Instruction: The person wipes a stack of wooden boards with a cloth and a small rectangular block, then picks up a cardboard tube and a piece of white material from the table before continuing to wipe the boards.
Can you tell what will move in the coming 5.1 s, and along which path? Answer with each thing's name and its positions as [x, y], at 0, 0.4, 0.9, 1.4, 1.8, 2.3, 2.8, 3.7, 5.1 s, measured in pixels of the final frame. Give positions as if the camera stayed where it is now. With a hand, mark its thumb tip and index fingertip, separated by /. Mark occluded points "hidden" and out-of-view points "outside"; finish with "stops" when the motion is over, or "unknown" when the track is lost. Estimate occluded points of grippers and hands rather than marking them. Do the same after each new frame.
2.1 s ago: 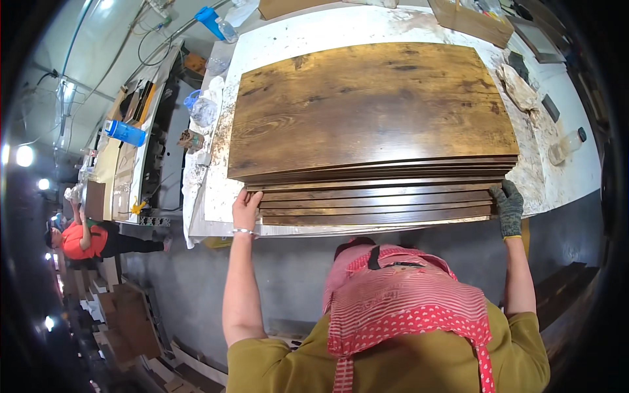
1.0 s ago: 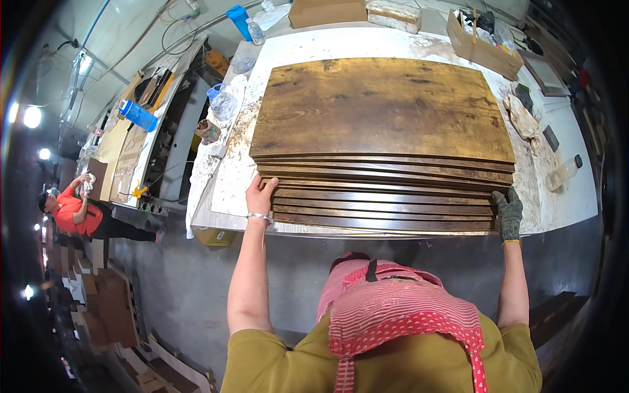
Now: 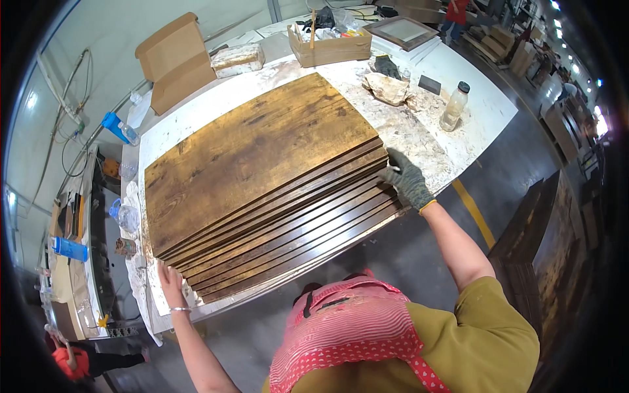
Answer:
stack of brown wooden boards: [272, 187] [269, 186] [269, 186] [268, 184] [256, 186] [245, 191] [247, 191] [267, 184] [254, 186]
left hand: [169, 268]/[158, 260] [166, 257]/[161, 255] [168, 258]/[157, 255] [168, 258]/[166, 255] [177, 253]/[175, 255] [159, 244]/[155, 235] [162, 234]/[158, 230] [171, 276]/[176, 273] [180, 263]/[181, 259]
right hand: [381, 173]/[389, 152] [371, 155]/[378, 144] [374, 161]/[377, 148] [372, 161]/[377, 150] [382, 156]/[383, 145] [371, 124]/[369, 115] [377, 123]/[378, 112] [388, 187]/[388, 173] [385, 153]/[386, 150]

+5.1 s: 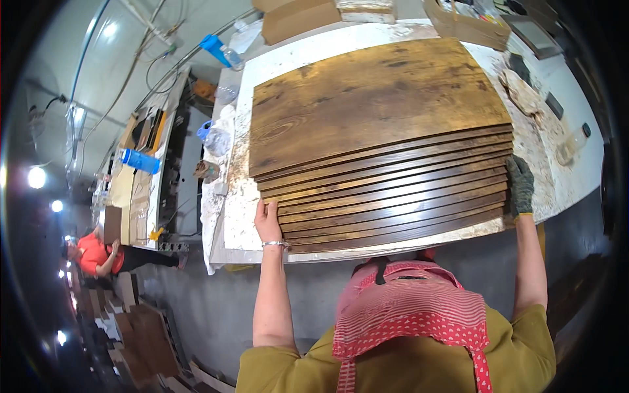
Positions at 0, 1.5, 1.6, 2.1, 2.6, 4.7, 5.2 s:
stained white cloth: [522, 94] [522, 94] [522, 94] [522, 94] [522, 94] [376, 123] [449, 133]
left hand: [270, 201]/[272, 197] [256, 163]/[251, 155] [258, 163]/[251, 155] [260, 186]/[267, 182] [264, 217]/[264, 211] [313, 140]/[316, 115] [305, 138]/[310, 114]
right hand: [508, 161]/[508, 158] [506, 116]/[507, 111] [505, 117]/[506, 111] [510, 175]/[512, 166] [503, 196]/[508, 186] [355, 161]/[345, 140] [446, 173]/[441, 153]

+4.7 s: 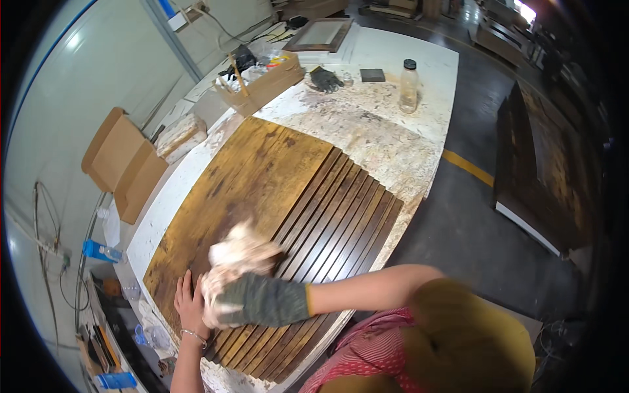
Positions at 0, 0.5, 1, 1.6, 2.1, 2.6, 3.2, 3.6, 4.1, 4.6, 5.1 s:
stack of brown wooden boards: [275, 231] [275, 231] [275, 231] [275, 231] [275, 231] [275, 231] [275, 231] [267, 251] [258, 263] [258, 261] [261, 252]
stained white cloth: [239, 260] [293, 221] [345, 217] [296, 235] [273, 259] [286, 297] [377, 133] [381, 140] [385, 149] stops
left hand: [214, 300]/[201, 278] [208, 302]/[196, 280] [206, 302]/[193, 280] [209, 290]/[202, 269] [202, 294]/[197, 273] [202, 291]/[195, 270] [204, 340]/[188, 321] [207, 341]/[189, 326] [210, 347]/[188, 332] [197, 341]/[193, 325] [199, 345]/[186, 329]
right hand: [249, 303]/[228, 295] [317, 251]/[301, 239] [373, 257]/[361, 252] [300, 273]/[288, 259] [274, 304]/[270, 287] [285, 335]/[277, 322] [386, 159]/[385, 129] [334, 140]/[330, 125] [292, 180]/[284, 153] [249, 250]/[244, 228] [338, 152]/[343, 130]

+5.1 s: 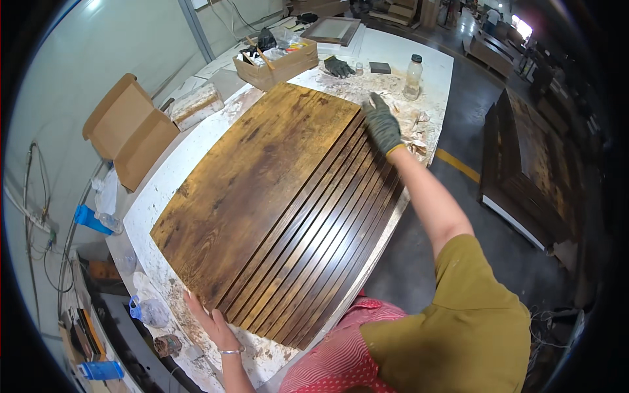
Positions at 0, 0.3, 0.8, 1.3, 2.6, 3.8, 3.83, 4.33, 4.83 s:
stack of brown wooden boards: [283, 206] [283, 206] [290, 206] [267, 229] [203, 280] stops
small rectangular block: [195, 352] [195, 352] [195, 352] [195, 352] [185, 332] [177, 339] [176, 339] [172, 345] [177, 345]
left hand: [214, 308]/[197, 291] [218, 314]/[199, 312] [212, 315]/[198, 315] [236, 311]/[217, 307] [168, 346]/[171, 352] [162, 350]/[165, 355] [160, 352]/[165, 358] [169, 360]/[173, 364] [173, 367]/[179, 369]
right hand: [361, 115]/[365, 100] [368, 125]/[357, 116] [364, 123]/[353, 117] [338, 146]/[334, 125] [185, 329]/[187, 329] [174, 331]/[177, 338] [173, 330]/[176, 339] [172, 337]/[171, 346] [178, 335]/[178, 346]

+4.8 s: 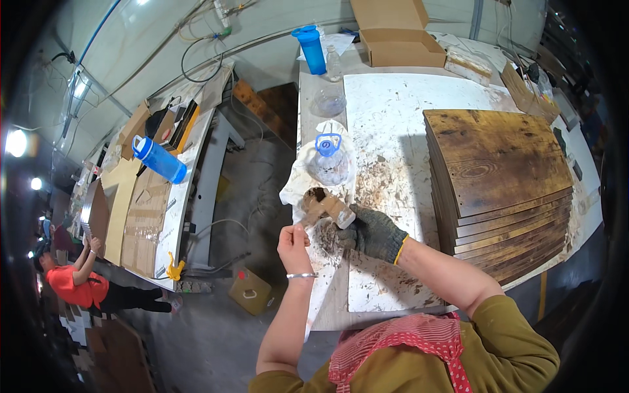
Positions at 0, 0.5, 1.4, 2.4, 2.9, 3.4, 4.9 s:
small rectangular block: [338, 211] [339, 211] [338, 207] [328, 206] [319, 175] [339, 194] [554, 279]
flat brown spatula stick: [312, 215] [318, 224] [315, 207] [313, 205] [308, 203] [306, 202] hidden
left hand: [297, 225]/[301, 232] [314, 238]/[313, 240] [311, 227]/[310, 232] [310, 223]/[309, 228] [302, 211]/[297, 215] [296, 205]/[291, 211] [459, 169]/[461, 150]
right hand: [354, 204]/[339, 213] [351, 205]/[334, 210] [352, 195]/[338, 204] [340, 196]/[329, 202] [327, 189]/[332, 177] [347, 192]/[341, 198] [552, 282]/[550, 277]

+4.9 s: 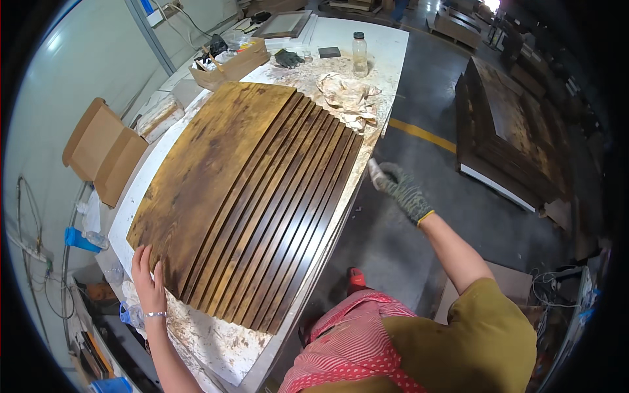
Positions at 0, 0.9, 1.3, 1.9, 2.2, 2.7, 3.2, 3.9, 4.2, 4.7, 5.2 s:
small rectangular block: [376, 173] [371, 138] [364, 150] [292, 318] [282, 327] [274, 323] [323, 229] [359, 128] [342, 161] [315, 225] [260, 349]
left hand: [155, 265]/[147, 250] [169, 270]/[164, 255] [168, 268]/[165, 253] [174, 260]/[171, 245] [177, 260]/[174, 246] [179, 258]/[176, 243] [172, 269]/[170, 253] [171, 277]/[167, 265] [170, 278]/[166, 266] [176, 268]/[173, 252] [181, 262]/[177, 247]
right hand: [376, 181]/[374, 173] [373, 145]/[373, 133] [367, 157]/[368, 144] [305, 323]/[295, 306] [297, 338]/[287, 326] [288, 330]/[284, 314] [333, 241]/[328, 222] [363, 137]/[363, 125] [352, 170]/[347, 154] [324, 237]/[320, 216] [269, 351]/[267, 345]

